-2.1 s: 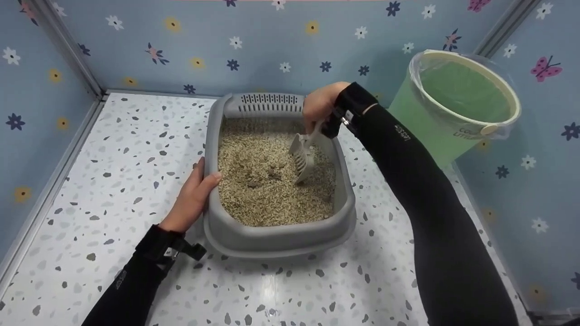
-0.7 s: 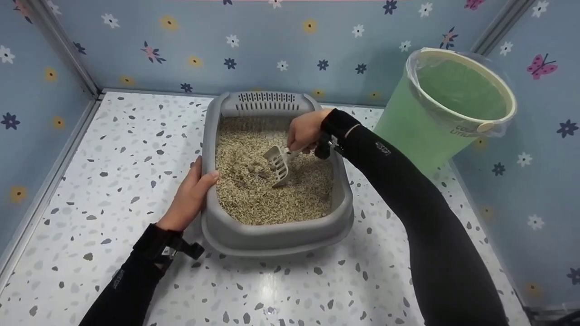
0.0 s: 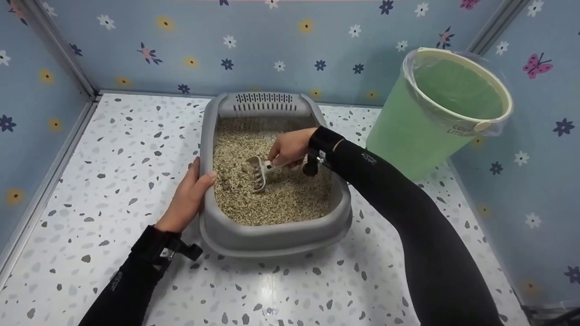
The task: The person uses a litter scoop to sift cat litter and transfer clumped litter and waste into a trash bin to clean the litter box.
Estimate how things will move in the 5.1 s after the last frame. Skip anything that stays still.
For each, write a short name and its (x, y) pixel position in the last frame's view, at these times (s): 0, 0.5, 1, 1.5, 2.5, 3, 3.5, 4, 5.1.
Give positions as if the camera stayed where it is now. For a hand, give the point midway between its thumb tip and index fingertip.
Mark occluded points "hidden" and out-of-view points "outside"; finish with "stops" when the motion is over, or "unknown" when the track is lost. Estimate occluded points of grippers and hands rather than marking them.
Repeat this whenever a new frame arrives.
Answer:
beige slotted litter scoop: (261, 171) (258, 173) (254, 176) (255, 178) (255, 179) (266, 184) (251, 192) (245, 190) (253, 171)
right hand: (271, 162) (267, 166) (262, 173) (256, 175) (261, 176) (273, 170) (261, 182) (264, 180) (265, 162)

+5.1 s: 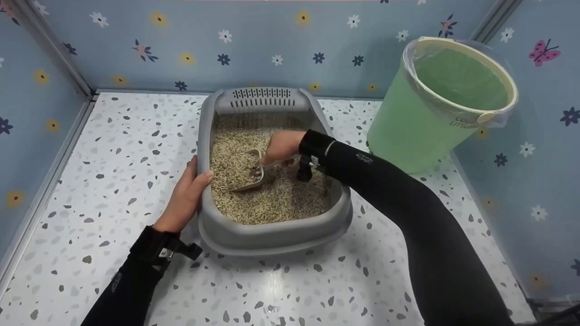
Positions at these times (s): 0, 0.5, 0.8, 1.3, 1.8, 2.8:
beige slotted litter scoop: (251, 168) (241, 171) (239, 164) (239, 166) (239, 165) (256, 136)
gray litter clumps: (255, 169) (244, 174) (244, 168) (244, 169) (243, 168) (263, 143)
right hand: (264, 158) (256, 165) (252, 161) (250, 161) (252, 161) (272, 138)

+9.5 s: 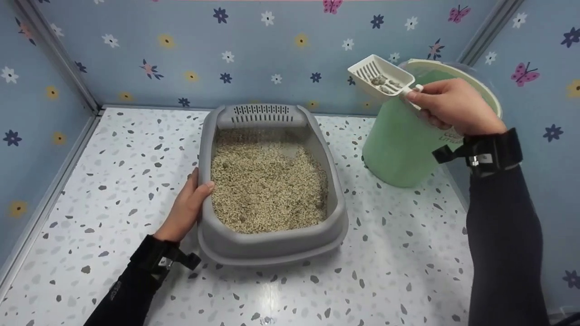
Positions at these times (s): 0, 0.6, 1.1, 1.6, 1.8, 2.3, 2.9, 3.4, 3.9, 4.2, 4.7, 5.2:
beige slotted litter scoop: (386, 80) (437, 75) (439, 87) (433, 89) (435, 89) (440, 77) (330, 109) (281, 159) (268, 168) (274, 172) stops
gray litter clumps: (384, 84) (432, 80) (433, 92) hidden hidden hidden hidden hidden hidden hidden hidden hidden
right hand: (400, 100) (439, 95) (446, 105) (455, 103) (456, 102) (454, 98) (350, 121) (297, 157) (285, 169) (282, 154) (314, 128) (307, 136)

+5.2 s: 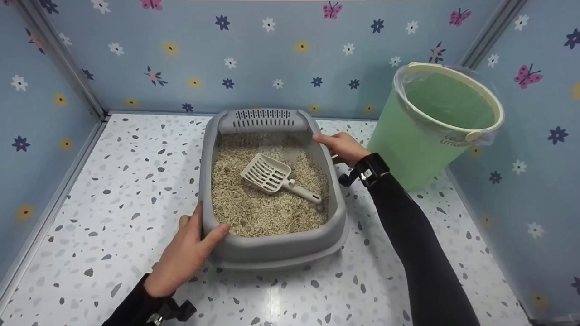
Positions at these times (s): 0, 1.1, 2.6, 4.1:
gray plastic litter box: (273, 188) (263, 184) (264, 179) (260, 171)
left hand: (208, 203) (182, 191) (187, 185) (167, 167)
right hand: (308, 140) (331, 137) (350, 159) (335, 202)

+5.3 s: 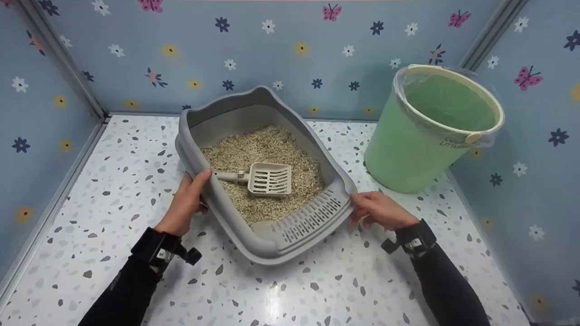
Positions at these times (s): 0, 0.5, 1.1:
gray plastic litter box: (265, 175) (265, 174) (276, 171)
left hand: (204, 167) (214, 187) (214, 164)
right hand: (340, 197) (332, 171) (329, 193)

